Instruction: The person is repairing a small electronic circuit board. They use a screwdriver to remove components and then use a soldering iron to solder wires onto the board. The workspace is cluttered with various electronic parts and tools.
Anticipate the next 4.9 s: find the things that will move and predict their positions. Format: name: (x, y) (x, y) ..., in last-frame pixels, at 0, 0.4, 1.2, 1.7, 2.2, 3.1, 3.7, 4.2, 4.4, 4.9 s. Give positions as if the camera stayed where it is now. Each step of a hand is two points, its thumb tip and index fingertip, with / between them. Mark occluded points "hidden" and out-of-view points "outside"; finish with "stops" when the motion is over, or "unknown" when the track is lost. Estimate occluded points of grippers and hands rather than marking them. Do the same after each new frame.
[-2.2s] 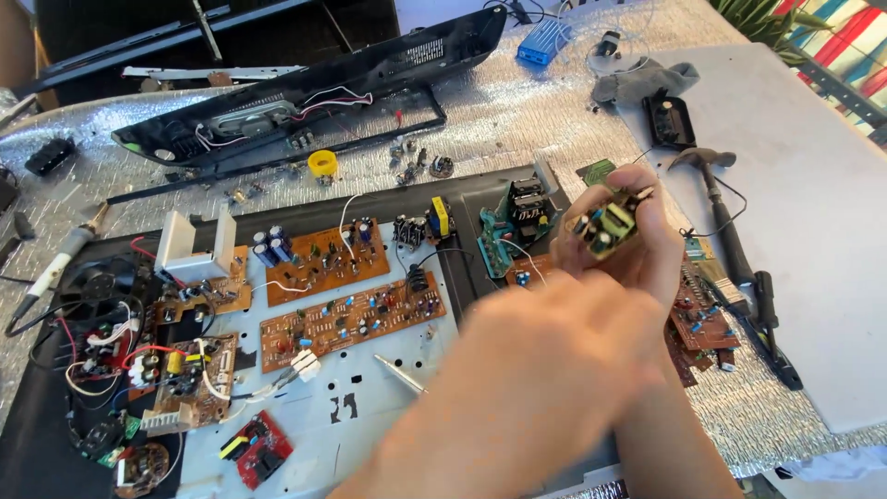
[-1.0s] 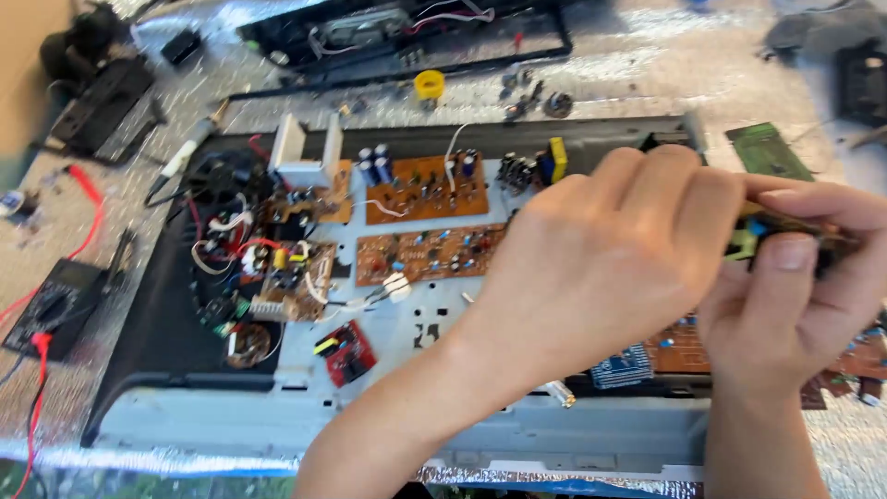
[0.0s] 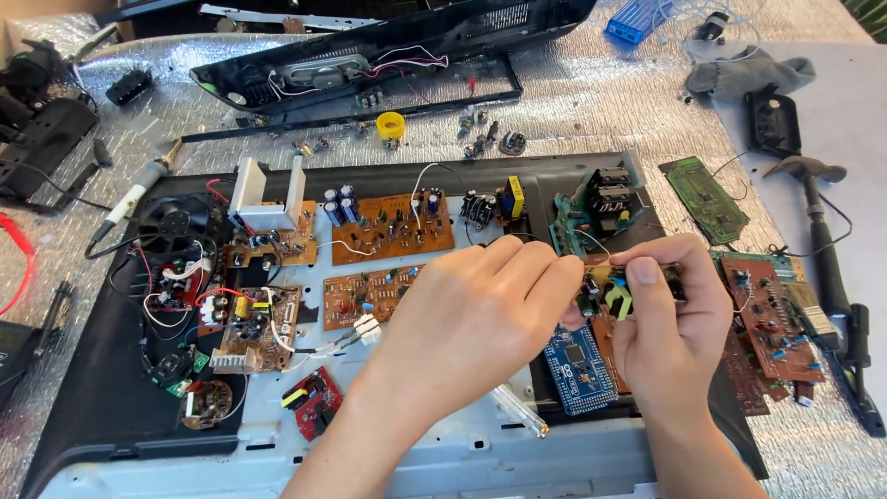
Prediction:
small tan circuit board with yellow transformer: (621, 287) (579, 297) (586, 308) (576, 309) (577, 312) (583, 317) (606, 349) (587, 351) (584, 351) (601, 342)
left hand: (570, 280)/(540, 303) (539, 293)/(534, 278) (537, 315)/(542, 292) (537, 305)/(533, 300) (543, 315)/(538, 303) (531, 303)/(538, 299) (552, 332)/(555, 328) (535, 325)/(530, 332) (536, 327)/(529, 335) (541, 337)/(546, 333)
right hand: (644, 259)/(620, 269) (582, 266)/(573, 278) (583, 271)/(577, 286) (577, 276)/(584, 290) (580, 284)/(591, 297) (593, 309)/(606, 304) (625, 347)/(641, 337) (600, 348)/(602, 325) (597, 347)/(598, 325) (628, 326)/(623, 315)

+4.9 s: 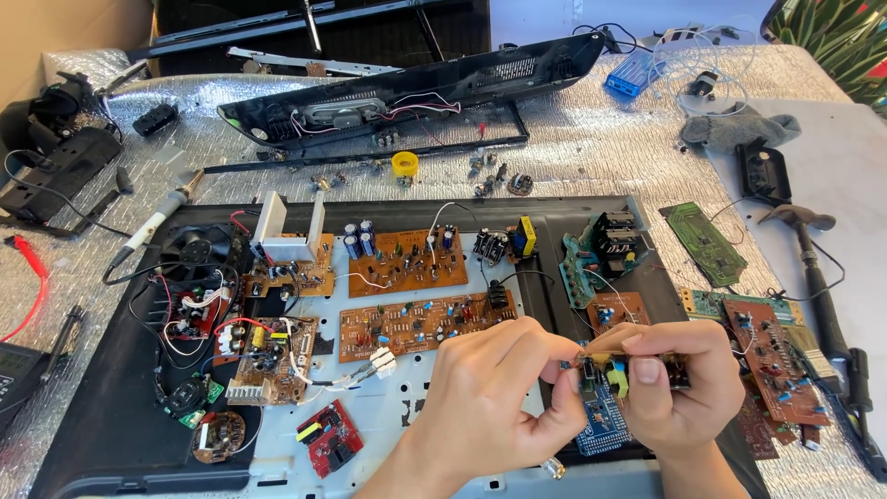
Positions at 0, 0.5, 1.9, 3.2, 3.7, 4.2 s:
small tan circuit board with yellow transformer: (619, 371) (610, 376) (610, 385) (673, 359) (626, 349) (627, 336)
left hand: (564, 365)/(568, 361) (551, 356)/(552, 361) (562, 361)/(554, 366) (448, 292)/(428, 267) (548, 344)/(570, 321) (583, 356)/(581, 337)
right hand: (644, 357)/(637, 347) (630, 368)/(625, 350) (631, 378)/(631, 361) (710, 338)/(699, 334) (644, 312)/(626, 317) (651, 330)/(616, 317)

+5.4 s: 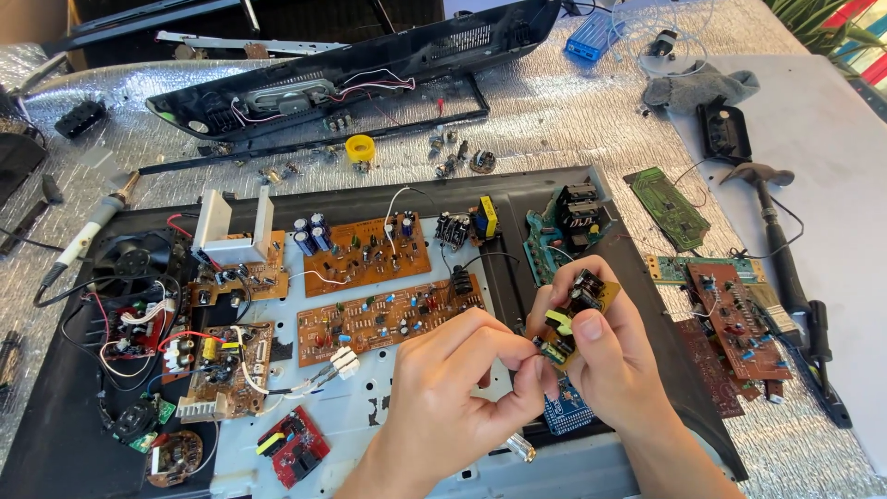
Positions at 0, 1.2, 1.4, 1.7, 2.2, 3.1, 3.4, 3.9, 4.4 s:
small tan circuit board with yellow transformer: (571, 319) (575, 330) (614, 478) outside outside outside stops
left hand: (534, 348)/(528, 364) (539, 389)/(529, 392) outside outside outside outside outside outside outside
right hand: (584, 312)/(557, 302) (591, 324)/(557, 310) outside/(582, 439) outside outside outside outside outside outside

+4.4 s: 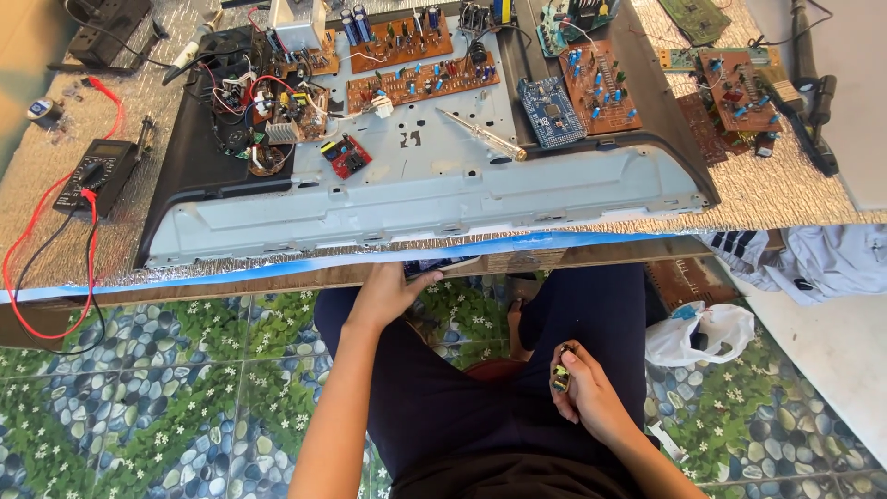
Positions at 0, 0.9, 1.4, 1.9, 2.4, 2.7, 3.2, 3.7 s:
small tan circuit board with yellow transformer: (560, 373) (688, 226) outside outside outside (532, 27) (541, 39) (474, 109)
left hand: (439, 277)/(402, 281) (432, 311)/(390, 253) outside outside outside (489, 24)/(491, 24) (472, 27)/(472, 19) (68, 146)/(141, 179)
right hand: (565, 349)/(556, 371) (707, 244)/(682, 208) outside (546, 18)/outside (544, 29)/outside (552, 66)/(533, 19) (569, 103)/(560, 35) (479, 136)/(464, 89)

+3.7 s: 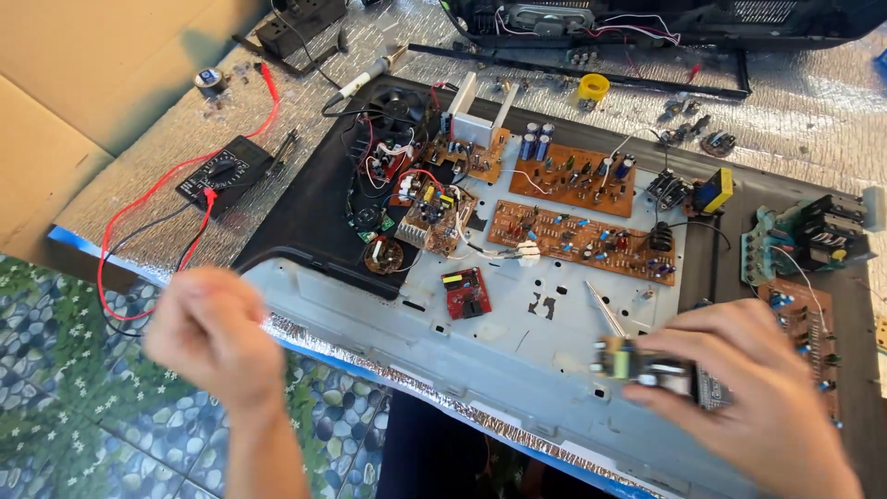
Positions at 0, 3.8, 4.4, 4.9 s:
small tan circuit board with yellow transformer: (644, 367) (564, 300) stops
small red circuit board: (466, 292) (713, 347) outside outside
smartphone: hidden hidden (476, 407) (499, 418)
left hand: (192, 276)/(249, 305) outside (494, 429)/(486, 382) (488, 432)/(463, 397)
right hand: (633, 392)/(642, 336) (746, 394)/(740, 382) outside outside

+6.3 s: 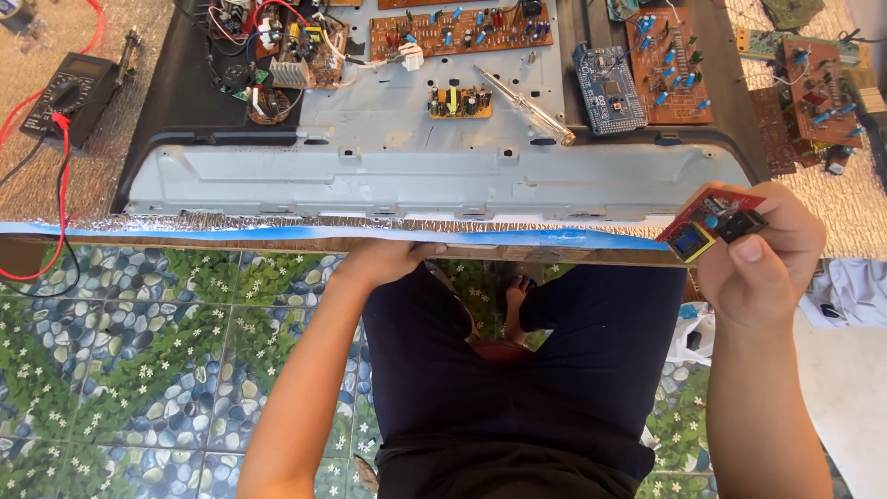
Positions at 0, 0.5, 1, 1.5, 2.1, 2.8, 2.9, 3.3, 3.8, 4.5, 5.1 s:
small red circuit board: (712, 222) (655, 20) (412, 5) (458, 117) (521, 116) (518, 121) (519, 120) (521, 122) stops
clear-handled tester screwdriver: (525, 105) (525, 105) (525, 105) (583, 104) (594, 64) (546, 42) (547, 48) (565, 42) (567, 40) (574, 49) (556, 46)
left hand: (440, 247)/(434, 234) (456, 337)/(460, 257) (436, 26)/outside (486, 135)/(463, 93) (527, 148)/(516, 90) (514, 139)/(514, 92) (512, 140)/(516, 91) (511, 144)/(518, 91) (517, 139)/(521, 93) (518, 144)/(523, 95) (513, 147)/(521, 99)
right hand: (744, 237)/(728, 222) (695, 32)/(673, 50) (505, 34)/(487, 27) (584, 110)/(586, 93) outside outside outside outside outside outside outside

